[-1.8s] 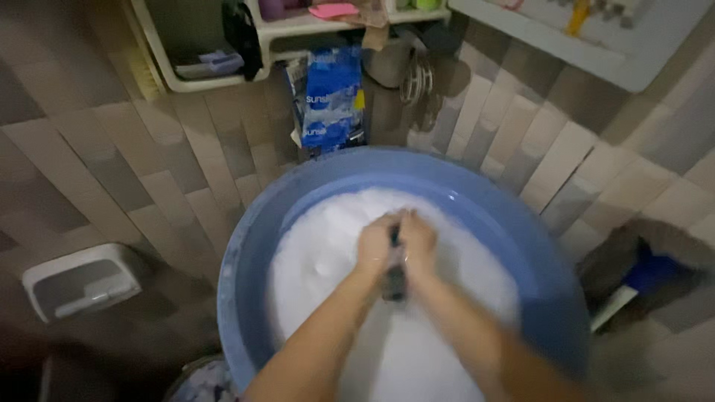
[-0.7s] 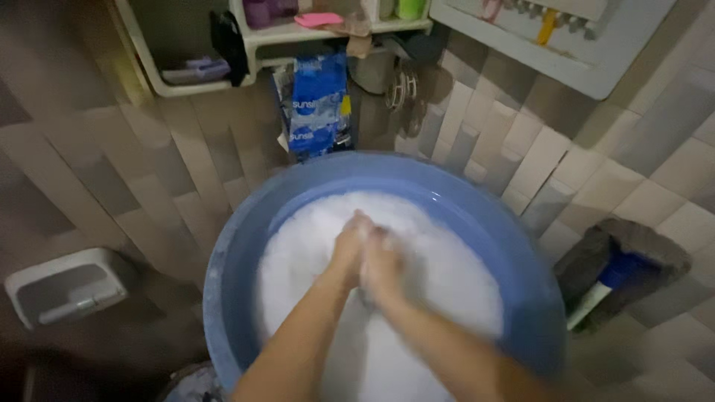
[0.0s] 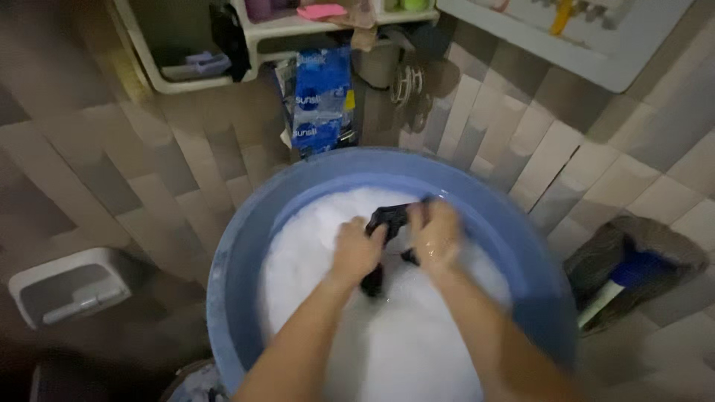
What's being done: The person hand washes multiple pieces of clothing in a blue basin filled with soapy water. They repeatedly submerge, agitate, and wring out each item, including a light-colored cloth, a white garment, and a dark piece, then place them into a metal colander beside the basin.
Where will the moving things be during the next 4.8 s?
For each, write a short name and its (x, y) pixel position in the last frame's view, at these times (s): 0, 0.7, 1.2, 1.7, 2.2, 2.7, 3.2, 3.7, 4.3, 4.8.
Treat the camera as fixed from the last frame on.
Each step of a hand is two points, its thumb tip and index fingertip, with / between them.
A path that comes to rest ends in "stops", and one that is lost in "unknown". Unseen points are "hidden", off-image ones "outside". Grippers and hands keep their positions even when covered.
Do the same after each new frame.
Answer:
small black garment: (389, 229) (404, 223) (390, 259) (397, 222) (376, 241) (346, 254) (177, 371) (197, 387) outside outside
white patterned garment with green trim: hidden hidden hidden hidden hidden hidden hidden (383, 252) (439, 239) (376, 278)
left hand: (382, 227)/(364, 223) (355, 220)/(374, 235) (387, 219)/(397, 221) (376, 211)/(399, 217) (376, 217)/(382, 224) (349, 214)/(338, 221) (176, 304)/(122, 286) (388, 261)/(367, 226) (413, 259)/(407, 246) (358, 260)/(346, 249)
right hand: (414, 211)/(425, 214) (465, 166)/(444, 175) (395, 208)/(388, 219) (424, 189)/(412, 195) (389, 216)/(374, 218) (374, 236)/(365, 241) (409, 302)/(413, 298) (401, 217)/(402, 217) (506, 178)/(495, 178) (373, 295)/(379, 291)

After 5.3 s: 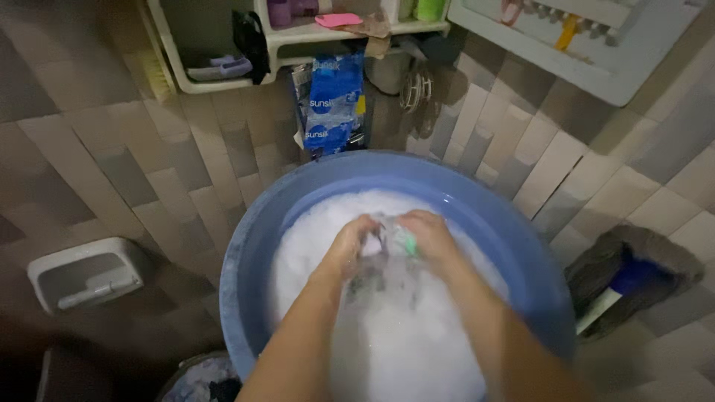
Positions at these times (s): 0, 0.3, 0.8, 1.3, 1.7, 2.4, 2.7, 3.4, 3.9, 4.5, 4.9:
white patterned garment with green trim: (387, 246) (387, 252) (399, 269) (386, 289) (364, 252) (396, 263) (378, 252) (384, 248) (396, 252) (406, 273) (354, 291)
left hand: (372, 220)/(380, 226) (382, 218)/(393, 222) (382, 248)/(378, 248) (377, 250)/(366, 254) (387, 231)/(389, 223) (389, 235)/(398, 239) (364, 224)/(366, 229) (362, 220)/(373, 232) (390, 223)/(399, 223) (411, 264)/(405, 266) (345, 274)/(335, 269)
right hand: (404, 223)/(399, 229) (394, 218)/(390, 234) (405, 254)/(402, 255) (377, 283)/(384, 274) (367, 245)/(373, 235) (402, 214)/(393, 223) (392, 241)/(405, 248) (404, 207)/(394, 207) (390, 222)/(390, 231) (395, 231)/(400, 247) (366, 297)/(370, 297)

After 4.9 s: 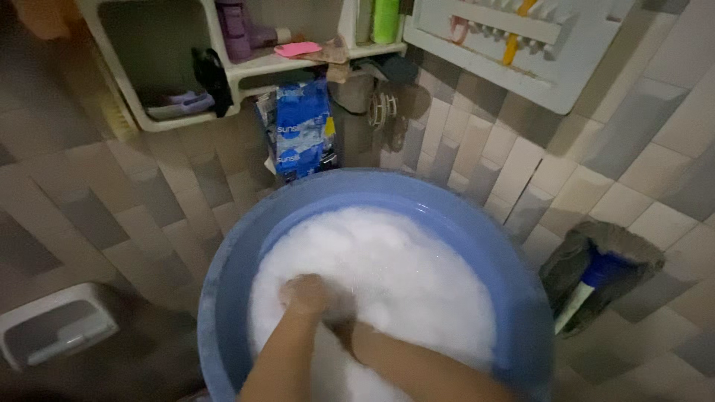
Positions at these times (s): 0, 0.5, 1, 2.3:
white patterned garment with green trim: (338, 309) (394, 246) (356, 283) (365, 283)
left hand: (328, 293)/(318, 289) (354, 232)/(382, 245) (350, 243)/(358, 238) (340, 258)/(332, 261)
right hand: (351, 314)/(355, 313) (440, 197)/(424, 206) (354, 253)/(356, 265) (373, 275)/(379, 274)

